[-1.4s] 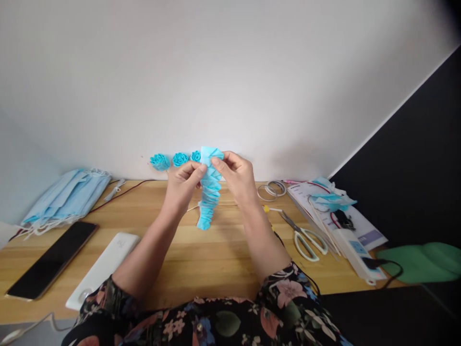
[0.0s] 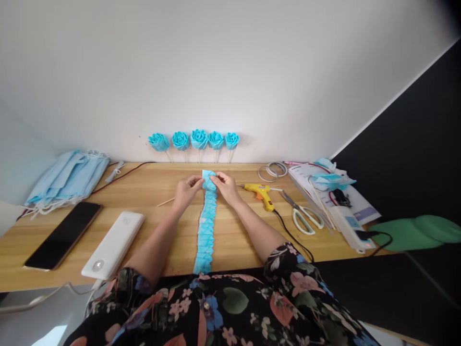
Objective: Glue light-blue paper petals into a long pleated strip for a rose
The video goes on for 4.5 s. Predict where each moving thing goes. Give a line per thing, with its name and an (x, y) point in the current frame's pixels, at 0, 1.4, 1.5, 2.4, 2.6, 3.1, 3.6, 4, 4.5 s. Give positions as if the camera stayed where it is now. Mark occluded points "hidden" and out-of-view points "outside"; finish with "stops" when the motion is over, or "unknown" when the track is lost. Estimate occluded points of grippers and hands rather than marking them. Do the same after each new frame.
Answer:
light-blue pleated petal strip: (207, 221) (207, 217) (207, 214) (207, 209) (207, 212) stops

